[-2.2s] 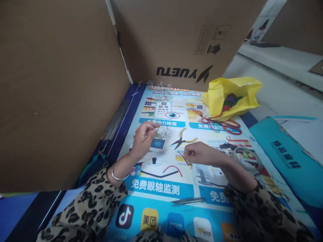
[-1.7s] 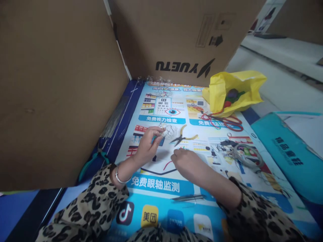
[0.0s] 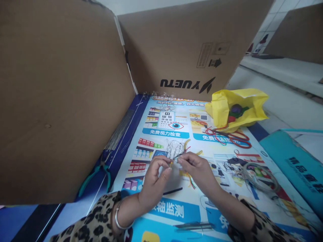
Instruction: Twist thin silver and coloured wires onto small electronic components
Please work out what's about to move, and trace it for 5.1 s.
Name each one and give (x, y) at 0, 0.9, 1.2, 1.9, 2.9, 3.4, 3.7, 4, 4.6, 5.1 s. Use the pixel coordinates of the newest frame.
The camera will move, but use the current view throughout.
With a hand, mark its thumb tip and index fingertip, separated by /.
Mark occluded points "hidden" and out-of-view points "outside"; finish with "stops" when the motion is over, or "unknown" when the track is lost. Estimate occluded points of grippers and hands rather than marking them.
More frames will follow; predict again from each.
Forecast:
silver wire figure with coloured strands: (174, 152) (170, 155) (170, 151) (168, 150) (169, 156) (169, 152) (171, 152) stops
short red wire: (186, 151) (183, 157) (185, 154) (184, 163) (179, 165) (182, 160) (183, 156) (185, 154) (190, 150) (184, 147)
left hand: (169, 169)/(168, 169) (159, 153)/(158, 157) (156, 151)/(157, 151) (156, 150)/(155, 151) (166, 160)/(174, 157) (163, 156)/(165, 159) (163, 156)/(163, 162) (161, 155)/(162, 158) (161, 155)/(162, 159) (164, 161)/(166, 164)
right hand: (179, 159)/(179, 164) (178, 165)/(176, 168) (179, 161)/(179, 165) (177, 164)/(176, 164) (175, 172)/(170, 171) (177, 164)/(177, 166) (177, 163)/(176, 163) (177, 163)/(177, 162) (180, 160)/(181, 162) (170, 165)/(177, 159)

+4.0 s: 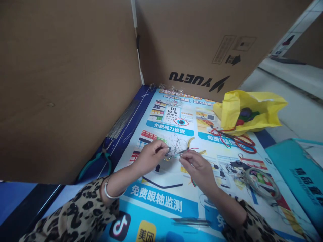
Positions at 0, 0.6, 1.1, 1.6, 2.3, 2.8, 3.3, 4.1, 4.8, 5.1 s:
short red wire: (191, 151) (199, 148) (192, 144) (188, 147) (186, 151) (187, 152) (187, 153) (182, 155) (174, 154) (176, 152)
left hand: (167, 149)/(167, 153) (166, 150)/(167, 154) (169, 155)/(171, 159) (170, 156)/(172, 158) (170, 159)/(174, 157) (170, 168)/(177, 164) (170, 167)/(176, 162) (169, 151)/(171, 152) (166, 149)/(167, 152) (166, 147)/(166, 150)
right hand: (181, 159)/(181, 159) (186, 157)/(187, 158) (175, 160)/(183, 155) (179, 162)/(181, 160) (181, 163)/(180, 164) (182, 162)/(181, 164) (182, 162)/(181, 165) (179, 160)/(178, 164) (180, 161)/(173, 158) (175, 163)/(171, 161)

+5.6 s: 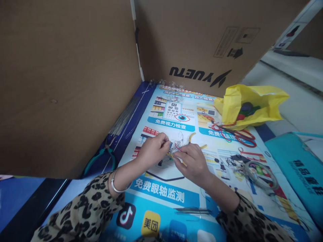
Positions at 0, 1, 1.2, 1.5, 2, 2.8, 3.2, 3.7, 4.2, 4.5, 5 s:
silver wire figure with coloured strands: (176, 145) (177, 146) (178, 147) (177, 147) (178, 145) (179, 141) (179, 142) (178, 141) (178, 142) (178, 142) (176, 139)
short red wire: (178, 149) (181, 147) (183, 146) (181, 145) (186, 146) (190, 160) (187, 156) (184, 150) (185, 151) stops
left hand: (168, 143)/(168, 146) (171, 148)/(176, 139) (172, 150)/(176, 152) (171, 149)/(171, 153) (172, 152)/(173, 154) (174, 153)/(178, 152) (173, 154)/(176, 155) (171, 151)/(175, 151) (171, 154)/(175, 154) (172, 153)/(175, 153) (170, 151)/(174, 151)
right hand: (176, 156)/(174, 156) (181, 156)/(178, 155) (181, 157)/(178, 156) (182, 157)/(178, 156) (183, 154)/(182, 154) (183, 155)/(179, 158) (183, 157)/(181, 160) (184, 159)/(180, 161) (182, 158)/(179, 159) (183, 162)/(180, 166) (184, 158)/(183, 159)

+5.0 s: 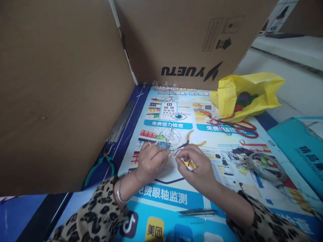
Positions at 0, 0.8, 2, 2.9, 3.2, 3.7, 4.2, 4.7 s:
short red wire: (182, 153) (185, 163) (185, 162) hidden hidden (193, 157) (185, 156) (178, 155)
right hand: (180, 159)/(178, 161) (180, 160)/(179, 162) (178, 158)/(176, 161) (181, 161)/(179, 164) (187, 154)/(187, 157) (187, 159)/(187, 162) (187, 161)/(186, 162) (183, 161)/(184, 168)

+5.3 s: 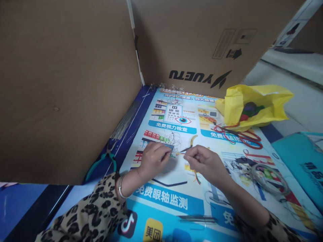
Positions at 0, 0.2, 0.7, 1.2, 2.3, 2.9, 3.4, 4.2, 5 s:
left hand: (168, 151)/(171, 153) (169, 152)/(171, 154) (168, 148)/(169, 149) stops
right hand: (186, 157)/(189, 160) (182, 155)/(175, 151) (187, 153)/(179, 152) (187, 156)/(178, 157) (196, 160)/(190, 161) (190, 168)/(182, 169) (191, 145)/(184, 145) (184, 146)/(183, 148) (187, 145)/(185, 147)

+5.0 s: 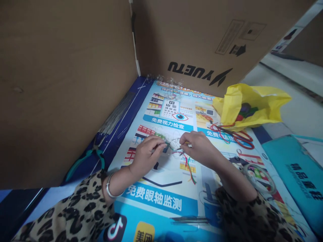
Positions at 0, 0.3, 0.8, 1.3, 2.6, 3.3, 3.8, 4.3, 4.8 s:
silver wire figure with coloured strands: (175, 146) (176, 146) (178, 145) (174, 142) (178, 148) (180, 150) (186, 147) (185, 146) (189, 147)
left hand: (164, 145)/(166, 146) (164, 144)/(165, 144) (162, 141)/(161, 143) (154, 136)/(159, 137) (161, 142)/(170, 142) (176, 130)/(179, 131) (184, 127)/(184, 130) (181, 125)/(184, 128) (176, 128)/(180, 131)
right hand: (184, 144)/(182, 146) (186, 140)/(183, 142) (190, 138)/(189, 139) (191, 139)/(190, 140) (192, 147)/(186, 143) (193, 149)/(188, 148) (198, 142)/(193, 140) (201, 144)/(197, 143) (206, 143)/(204, 144)

